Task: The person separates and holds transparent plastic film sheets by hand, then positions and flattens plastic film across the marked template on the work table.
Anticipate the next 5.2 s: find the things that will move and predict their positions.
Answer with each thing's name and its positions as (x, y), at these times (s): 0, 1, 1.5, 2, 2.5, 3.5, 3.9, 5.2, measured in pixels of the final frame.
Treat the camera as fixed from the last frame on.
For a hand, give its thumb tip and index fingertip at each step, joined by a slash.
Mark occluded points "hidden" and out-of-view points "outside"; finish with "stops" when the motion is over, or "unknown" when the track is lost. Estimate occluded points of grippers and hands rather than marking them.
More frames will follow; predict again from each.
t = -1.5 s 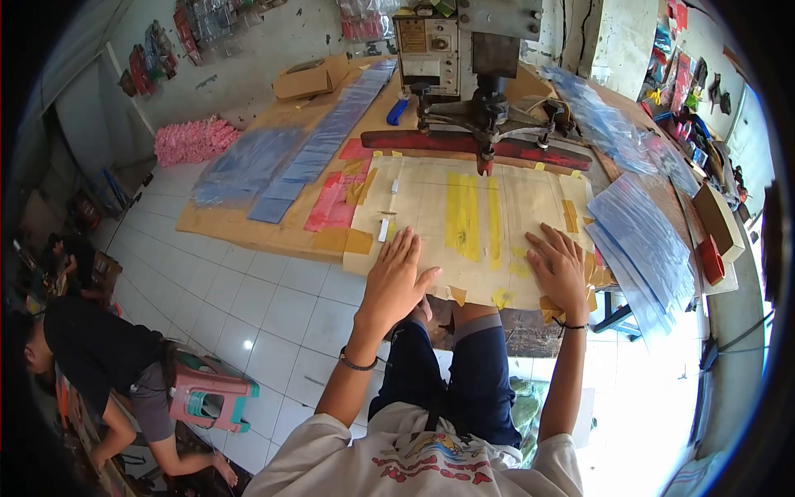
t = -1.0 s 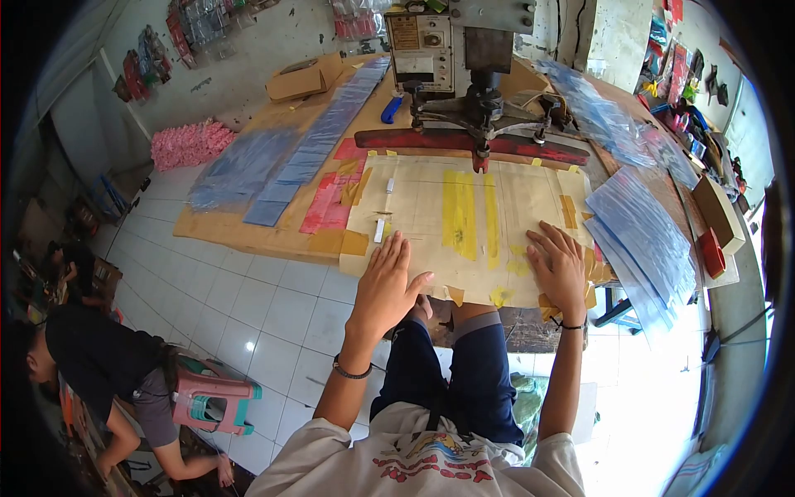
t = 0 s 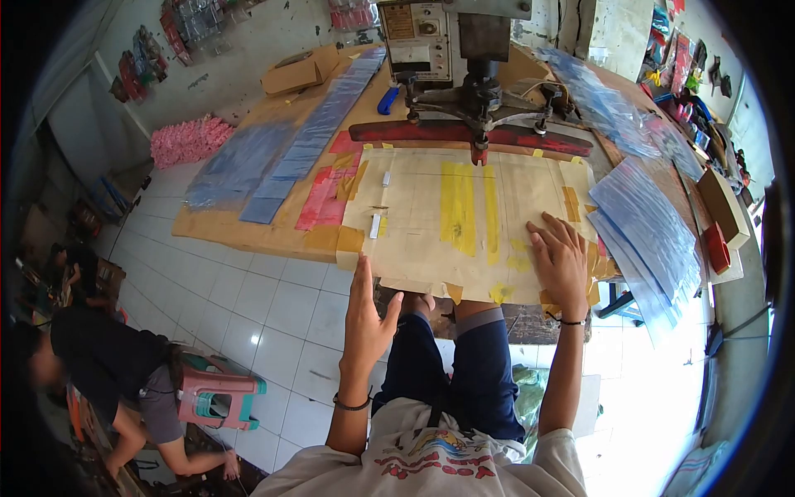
left hand: (399, 295)/(365, 255) (389, 293)/(371, 257) (389, 295)/(373, 260) (387, 296)/(372, 258) (388, 296)/(376, 258) (371, 281)/(379, 266) (375, 286)/(384, 274) (436, 344)/(434, 329)

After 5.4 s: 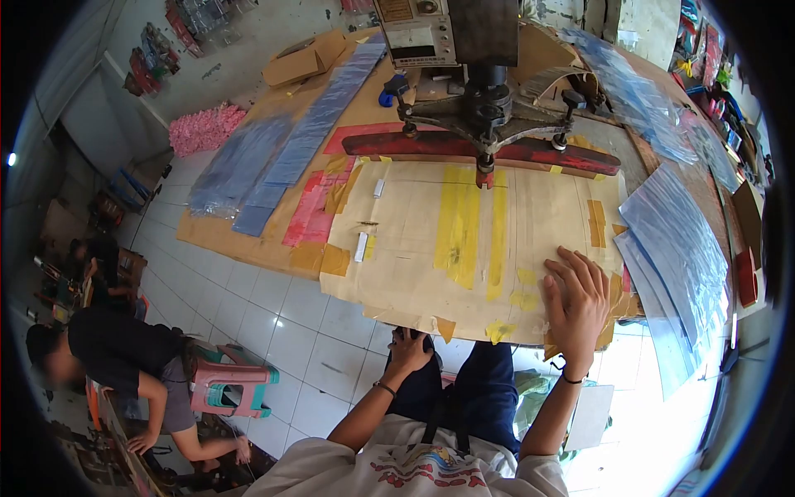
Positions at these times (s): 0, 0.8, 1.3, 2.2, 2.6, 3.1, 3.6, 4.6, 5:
clear plastic film sheet: (471, 242) (471, 242) (471, 242) (471, 242) (471, 242) (470, 243) (470, 306) (470, 300) (459, 304)
left hand: (432, 351)/(426, 329) (429, 344)/(421, 325) (428, 343)/(419, 322) (429, 347)/(425, 327) (440, 408)/(451, 405) (416, 314)/(424, 294) (444, 320)/(439, 296) (441, 272)/(452, 247) (403, 308)/(399, 265)
right hand: (554, 279)/(556, 268) (555, 277)/(555, 271) (559, 275)/(559, 272) (557, 277)/(557, 273) (507, 277)/(519, 243) (542, 286)/(545, 255) (545, 258)/(557, 217) (504, 289)/(507, 259) (515, 312)/(539, 264)

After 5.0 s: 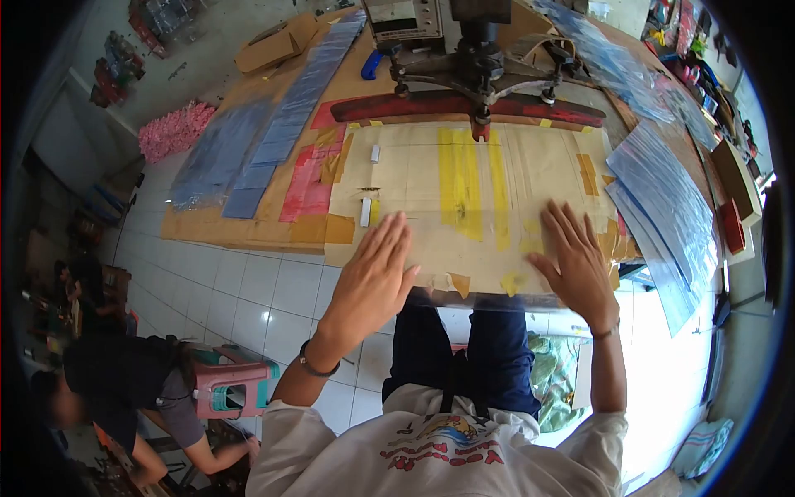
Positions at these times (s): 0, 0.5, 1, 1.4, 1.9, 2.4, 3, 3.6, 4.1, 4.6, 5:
clear plastic film sheet: (472, 257) (466, 210) (469, 195) stops
left hand: (418, 266)/(408, 224) (429, 167)/(412, 140) (425, 145)/(401, 123) (422, 145)/(399, 124) (420, 153)/(399, 129) (410, 207)/(399, 169) (408, 207)/(400, 173) unknown
right hand: (527, 258)/(543, 211) (503, 177)/(517, 147) (502, 152)/(510, 134) (504, 151)/(510, 131) (508, 161)/(508, 143) (537, 204)/(534, 188) stops

